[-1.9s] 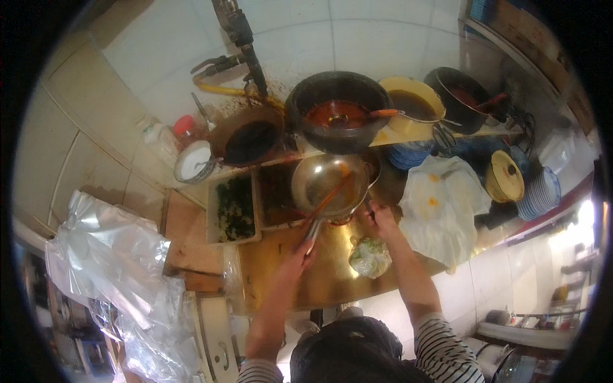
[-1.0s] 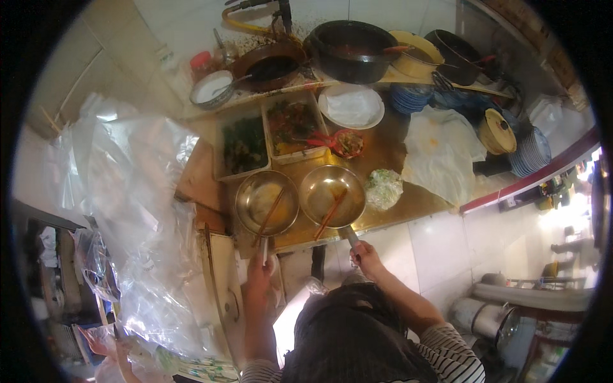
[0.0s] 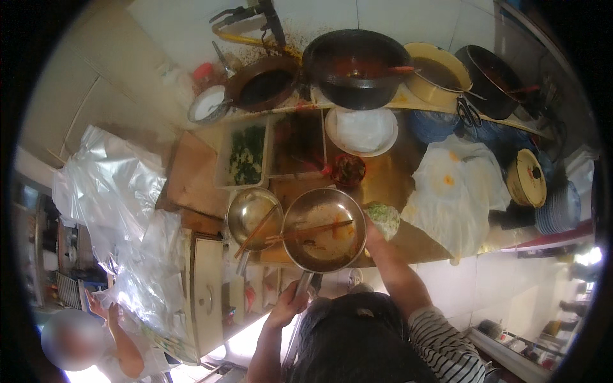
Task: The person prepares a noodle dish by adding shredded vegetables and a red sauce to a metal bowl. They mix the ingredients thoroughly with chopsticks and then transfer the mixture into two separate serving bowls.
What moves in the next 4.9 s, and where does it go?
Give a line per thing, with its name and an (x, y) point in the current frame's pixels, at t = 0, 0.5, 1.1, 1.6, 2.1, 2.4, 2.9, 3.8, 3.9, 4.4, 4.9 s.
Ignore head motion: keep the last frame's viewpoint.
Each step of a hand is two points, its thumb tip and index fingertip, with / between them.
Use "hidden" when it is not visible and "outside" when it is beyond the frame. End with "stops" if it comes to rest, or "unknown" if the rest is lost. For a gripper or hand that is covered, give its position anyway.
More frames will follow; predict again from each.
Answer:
steel pan with handle: (324, 230) (332, 200) (324, 226) (324, 217) stops
clear plastic portion bag: (382, 220) (382, 220) (384, 222) (278, 242) (196, 249) (195, 243) (227, 218) (242, 207) (244, 208) (222, 205) (211, 213)
left hand: (305, 292)/(306, 291) (303, 271)/(304, 262) (317, 280)/(317, 272) (275, 233)/(298, 218) (215, 220)/(232, 202) (219, 216)/(231, 203) (236, 200)/(235, 197) (222, 182)/(222, 180) (214, 182)/(214, 180) (195, 188)/(194, 188) (179, 194)/(179, 196)
right hand: (359, 203)/(343, 208) (362, 151)/(349, 154) (397, 216)/(395, 206) (320, 207)/(321, 198) (240, 217)/(234, 178) (227, 187)/(225, 149) (262, 203)/(242, 205) (372, 220)/(375, 211) (369, 228)/(370, 222) (431, 134)/(431, 121) (444, 139)/(445, 133)

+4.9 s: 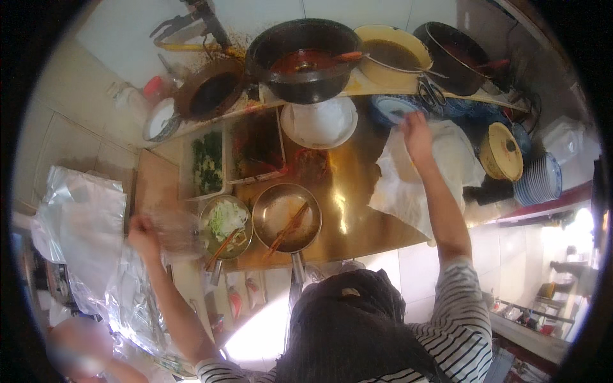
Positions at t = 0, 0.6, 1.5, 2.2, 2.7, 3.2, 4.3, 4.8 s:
clear plastic portion bag: (177, 233) (168, 243) (221, 274) (278, 222) (336, 217) (354, 210) (371, 220) (363, 226)
blue and white bowl: (396, 110) (354, 223) (354, 223) (354, 223) (354, 223) (367, 216) (388, 218) (363, 223)
left hand: (144, 218)/(145, 221) (140, 231)/(141, 234) (198, 248)/(199, 234) (255, 247)/(257, 236) (344, 233)/(346, 237) (349, 228)/(350, 224) (351, 206)/(348, 208) (340, 212)/(343, 210)
right hand: (405, 123)/(406, 116) (289, 232)/(289, 222) (198, 239)/(199, 235) (316, 192)/(306, 183) (341, 189)/(337, 189) (384, 207)/(376, 199) (394, 208)/(378, 203) (366, 221)/(359, 224)

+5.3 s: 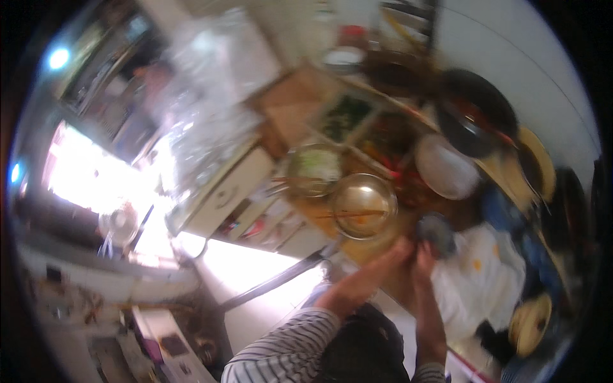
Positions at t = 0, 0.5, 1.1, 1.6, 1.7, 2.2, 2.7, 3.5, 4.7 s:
clear plastic portion bag: (436, 235) (437, 222) (421, 211) (421, 211) (421, 211) hidden hidden hidden hidden
blue and white bowl: (436, 235) (441, 222) stops
white foam box lid: hidden hidden hidden hidden hidden (173, 169) (173, 169) (195, 155) (208, 159)
left hand: (414, 251)/(417, 248) (213, 201)/(211, 194) (153, 181)/(152, 179) (162, 214)/(160, 213) (165, 218)/(160, 217) (176, 217)/(171, 212) (179, 202)/(179, 200) (184, 165)/(187, 166) (183, 171)/(187, 165)
right hand: (417, 250)/(418, 243) (430, 248)/(430, 242) (317, 232)/(311, 227) (298, 242)/(294, 238) (298, 244)/(293, 240) (173, 239)/(166, 238) (155, 222)/(153, 219) (187, 183)/(194, 182) (173, 192)/(174, 192)

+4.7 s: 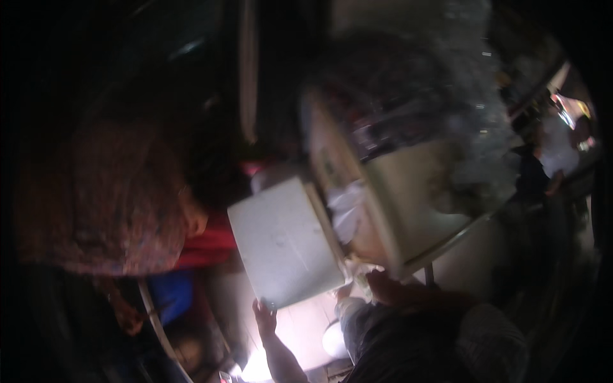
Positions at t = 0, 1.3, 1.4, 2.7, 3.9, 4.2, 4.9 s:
clear plastic portion bag: (360, 278) (509, 125) (505, 123) (448, 72) (454, 69) (459, 63) (455, 67)
blue and white bowl: hidden hidden hidden hidden (445, 50) (441, 51) (465, 80)
left hand: (271, 307)/(259, 300) (504, 121)/(505, 122) (497, 113)/(500, 115) (451, 66)/(450, 66) (454, 70)/(454, 69) (459, 61)/(461, 62) (449, 61)/(449, 61)
right hand: (370, 284)/(371, 280) (521, 123)/(519, 121) (514, 116)/(512, 114) (448, 78)/(438, 81) (446, 56)/(446, 50) (441, 51)/(442, 50) (464, 91)/(460, 87)

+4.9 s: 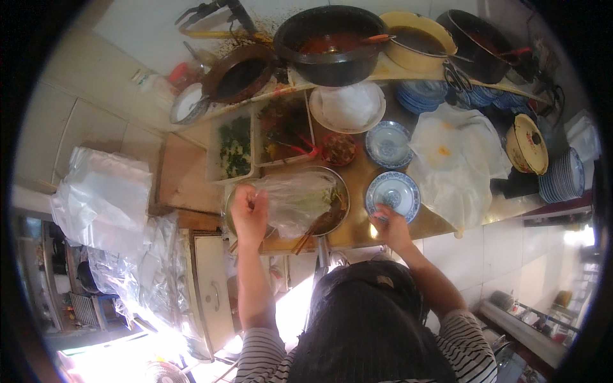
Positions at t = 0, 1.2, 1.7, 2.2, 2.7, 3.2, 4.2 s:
clear plastic portion bag: (292, 201) (306, 189) (318, 199) (381, 193) (379, 188) (377, 183) (394, 199)
blue and white bowl: (393, 197) (398, 198) (398, 198) (398, 198) (385, 183) (377, 182) (397, 196)
left hand: (264, 194)/(257, 198) (273, 194)/(274, 183) (292, 208)/(293, 204) (371, 207)/(365, 203) (370, 201)/(377, 195) (352, 191)/(358, 187) (375, 202)/(377, 202)
right hand: (374, 220)/(376, 207) (345, 177)/(337, 162) (348, 180)/(344, 179) (390, 167)/(384, 165) (398, 181)/(391, 173) (416, 186)/(414, 178) (393, 215)/(390, 218)

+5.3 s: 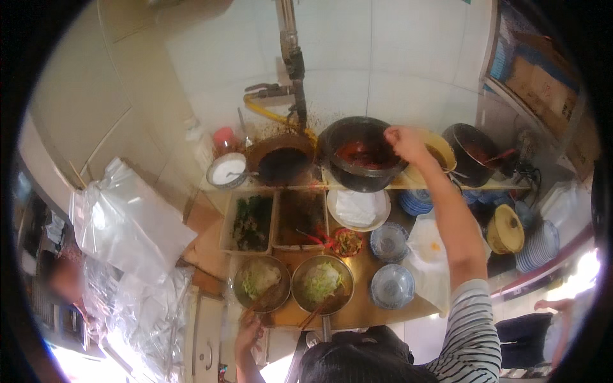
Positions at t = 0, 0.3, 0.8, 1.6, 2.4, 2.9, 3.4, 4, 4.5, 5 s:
steel pan with handle: (262, 283) (256, 288) (290, 259) (342, 223) (342, 212) (338, 213) (339, 210) (339, 215) (250, 291) (255, 287)
sauce ladle with orange handle: (381, 146) (362, 148) (376, 151) (381, 154) (384, 162) (384, 203) (395, 164) (388, 140) (365, 150) (375, 153)
left hand: (258, 321)/(257, 315) (256, 330)/(257, 324) (279, 314)/(280, 311) (321, 279)/(321, 287) (324, 266)/(322, 275) (320, 267)/(321, 270) (323, 263)/(324, 268) (326, 271)/(329, 273) (256, 330)/(255, 326) (254, 329)/(259, 329)
right hand: (385, 136)/(383, 135) (365, 145)/(362, 143) (395, 139)/(390, 141) (399, 139)/(394, 142) (414, 147)/(407, 148) (414, 232)/(411, 223) (443, 156)/(433, 155) (400, 130)/(398, 130) (372, 146)/(368, 144) (377, 139)/(377, 145)

